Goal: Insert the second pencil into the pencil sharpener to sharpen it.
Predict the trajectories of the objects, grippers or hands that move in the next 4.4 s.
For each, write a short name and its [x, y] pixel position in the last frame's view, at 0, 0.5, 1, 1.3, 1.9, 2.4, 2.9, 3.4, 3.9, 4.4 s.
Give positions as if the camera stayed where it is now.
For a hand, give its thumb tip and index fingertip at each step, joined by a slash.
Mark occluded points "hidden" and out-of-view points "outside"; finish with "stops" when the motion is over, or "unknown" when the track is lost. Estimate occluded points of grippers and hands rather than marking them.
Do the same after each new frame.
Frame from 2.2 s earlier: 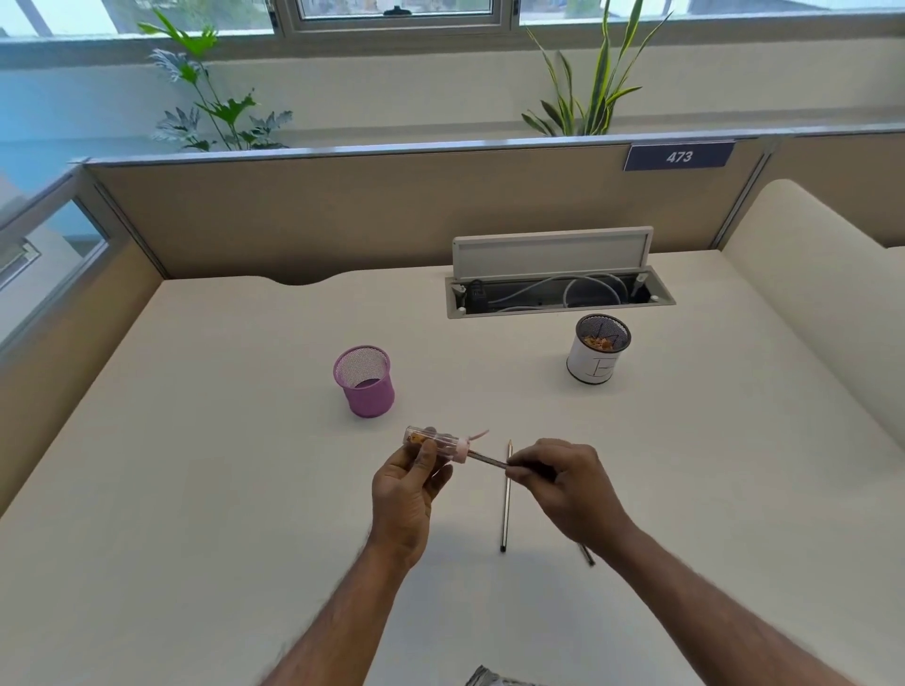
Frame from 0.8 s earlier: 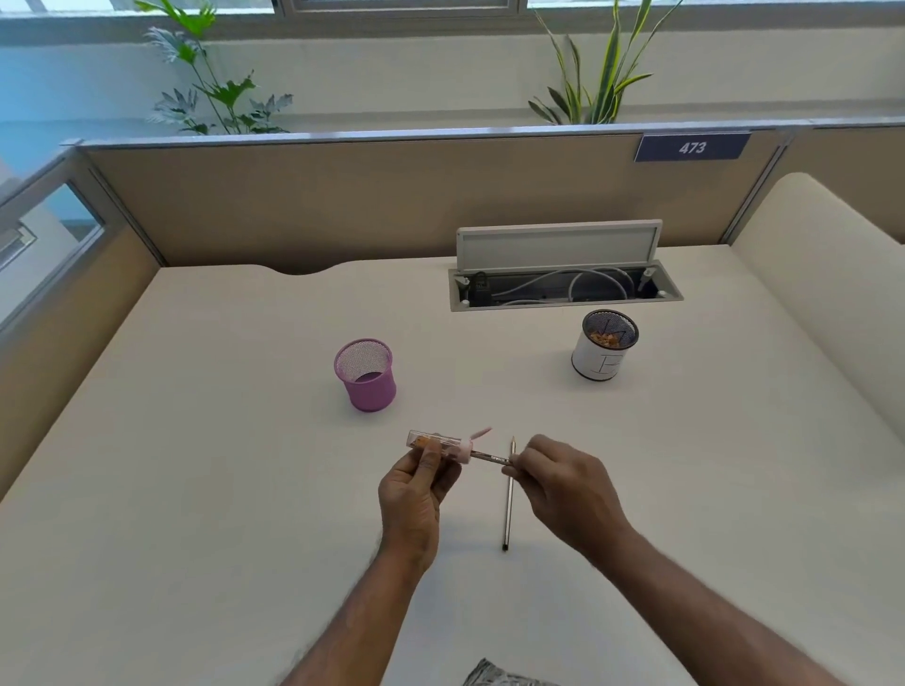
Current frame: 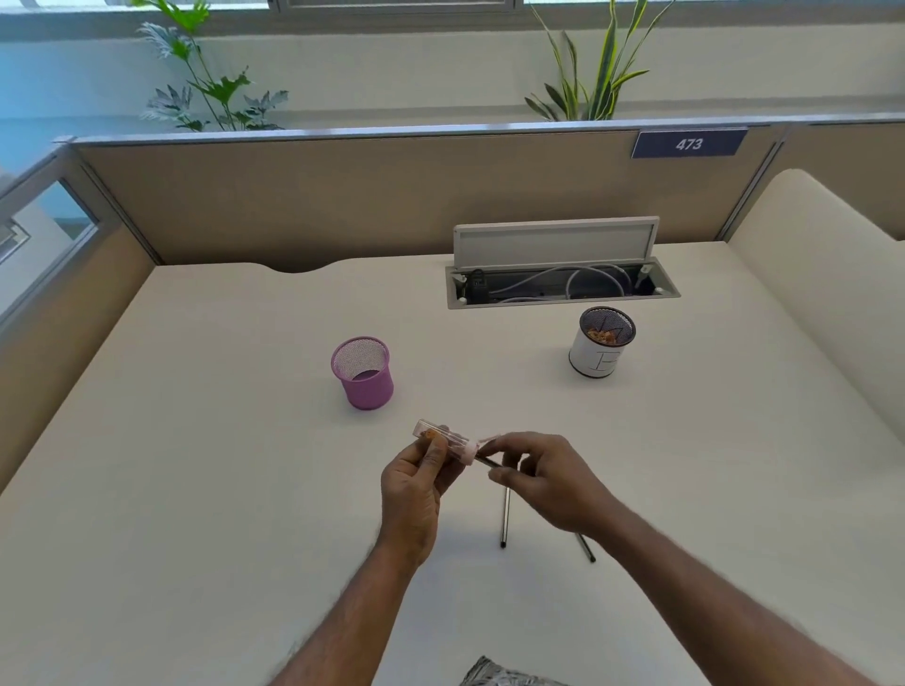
right hand: [490, 473]/[479, 456] [495, 476]/[493, 490] [487, 475]/[500, 472] [491, 461]/[496, 469] [493, 467]/[504, 466] [494, 464]/[498, 476] [494, 469]/[504, 465] [494, 462]/[504, 475] [493, 476]/[505, 462] [492, 463]/[511, 474]

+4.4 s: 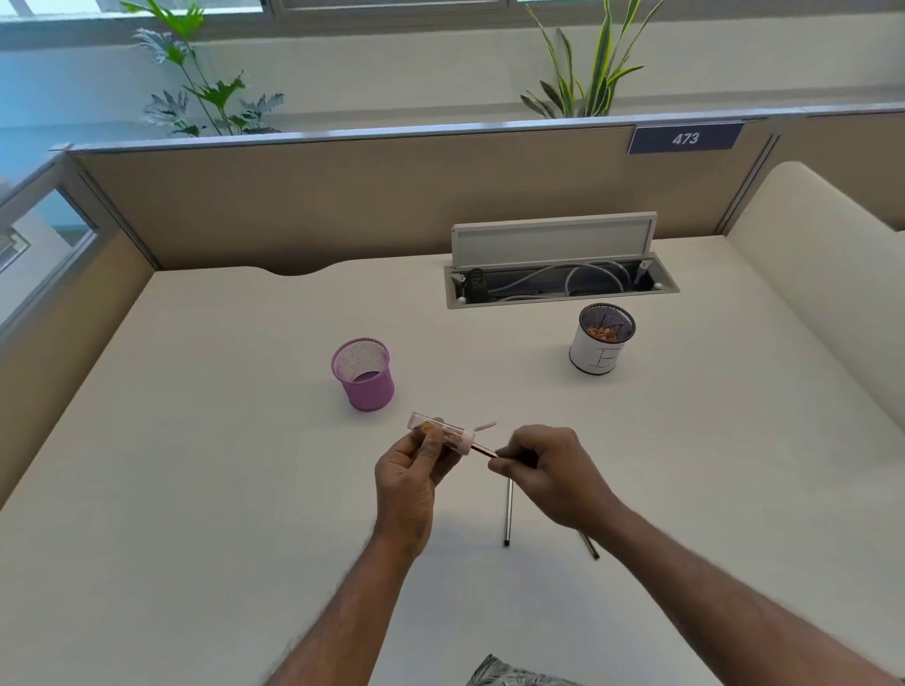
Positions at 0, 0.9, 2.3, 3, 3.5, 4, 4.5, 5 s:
dark striped pencil: [527, 472] [531, 462] [536, 476] [536, 487] [536, 482] [543, 491] [538, 493] [538, 481]
right hand: [494, 462]/[512, 473] [500, 458]/[512, 461] [495, 468]/[519, 478] [491, 485]/[508, 480] [495, 466]/[517, 481] [507, 466]/[508, 485] [495, 488]/[510, 476] [496, 467]/[515, 480]

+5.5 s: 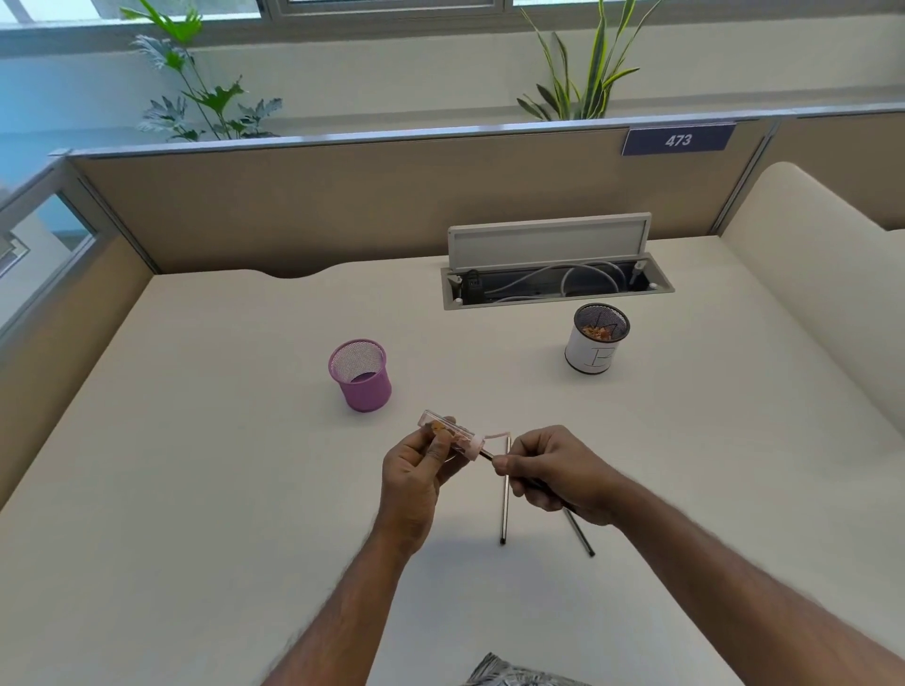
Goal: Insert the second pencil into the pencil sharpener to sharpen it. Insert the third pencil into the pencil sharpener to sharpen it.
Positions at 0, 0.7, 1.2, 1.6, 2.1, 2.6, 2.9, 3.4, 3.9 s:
pink and clear pencil sharpener: [452, 434] [409, 420] [415, 426] [416, 437] [415, 447] [398, 456] [396, 453] [401, 452] [410, 450]
dark striped pencil: [506, 489] [506, 489] [506, 489] [506, 489] [506, 489] [506, 489] [506, 489] [497, 486] [494, 523]
left hand: [443, 433]/[463, 431] [399, 419]/[417, 413] [408, 423]/[432, 427] [408, 436]/[430, 437] [404, 447]/[425, 453] [387, 455]/[408, 457] [387, 452]/[408, 453] [392, 448]/[411, 451] [402, 448]/[420, 449]
right hand: [493, 464]/[511, 476] [514, 462]/[523, 474] [512, 467]/[525, 467] [525, 472]/[529, 481] [533, 489]/[535, 491] [527, 484]/[532, 491] [525, 481]/[535, 486] [503, 488]/[509, 498] [500, 536]/[485, 512]

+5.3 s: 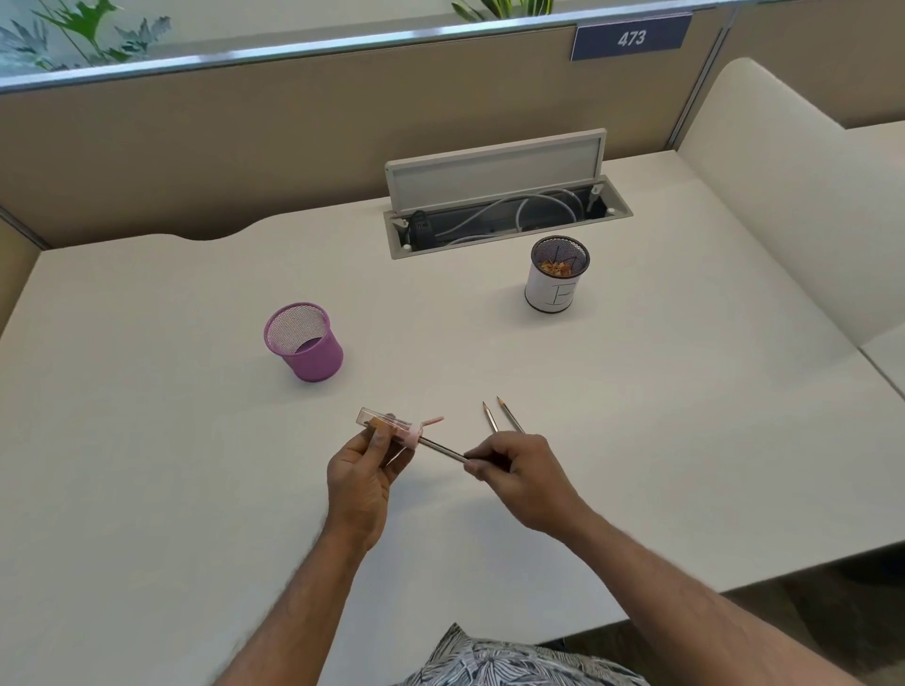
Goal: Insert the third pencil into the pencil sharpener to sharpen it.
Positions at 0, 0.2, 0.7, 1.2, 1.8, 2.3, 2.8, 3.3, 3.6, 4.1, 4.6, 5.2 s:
dark striped pencil: [470, 461] [471, 470] [478, 451] [469, 468] [472, 441] [468, 470] [477, 449] [471, 462] [474, 469] [476, 452] stops
right hand: [472, 464]/[469, 468] [470, 473]/[469, 478] [476, 458]/[484, 461] [460, 465]/[468, 478] [474, 439]/[486, 448] [458, 472]/[474, 476] [474, 452]/[480, 453] [456, 460]/[473, 468] [458, 474]/[469, 473] [467, 456]/[482, 459] [457, 454]/[478, 464] [454, 470]/[472, 453]

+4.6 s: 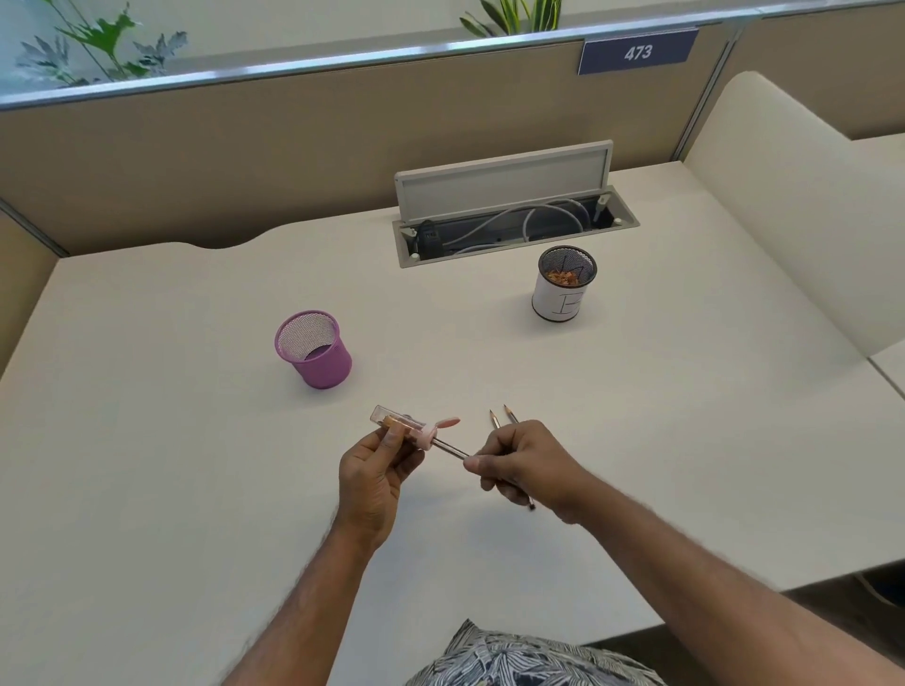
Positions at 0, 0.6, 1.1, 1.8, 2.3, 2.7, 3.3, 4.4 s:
dark striped pencil: [484, 465] [485, 466] [489, 462] [498, 477] [497, 451] [495, 463] [504, 472] [518, 467]
right hand: [465, 462]/[486, 472] [462, 478]/[480, 461] [464, 462]/[490, 471] [467, 479]/[480, 473] [474, 449]/[483, 451] [467, 453]/[480, 466] [472, 449]/[474, 475] [491, 459]/[500, 460]

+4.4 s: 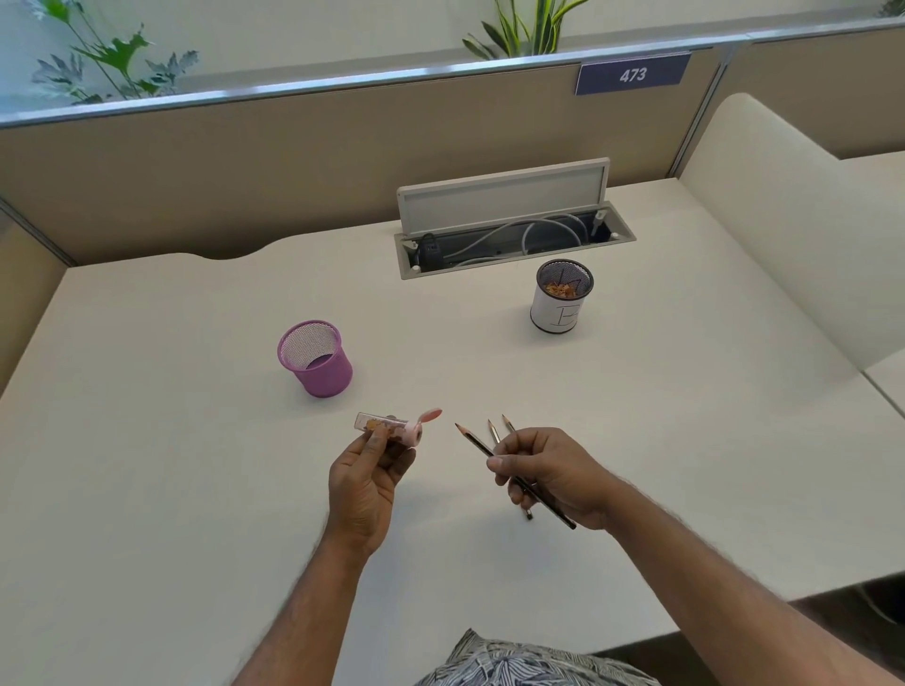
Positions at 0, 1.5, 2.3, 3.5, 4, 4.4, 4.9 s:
pink and clear pencil sharpener: [389, 427] [409, 430] [421, 435] stops
dark striped pencil: [515, 475] [495, 453] [504, 491] [512, 491] [505, 471] [503, 479] [511, 493]
left hand: [381, 430]/[402, 423] [405, 432]/[424, 423] [409, 437]/[431, 424] [417, 438]/[438, 426] [417, 439]/[436, 429] stops
right hand: [488, 467]/[497, 468] [474, 452]/[476, 446] [474, 479]/[475, 487] [475, 473]/[477, 484] [469, 464]/[483, 467] [464, 468]/[475, 478] [469, 473]/[472, 488]

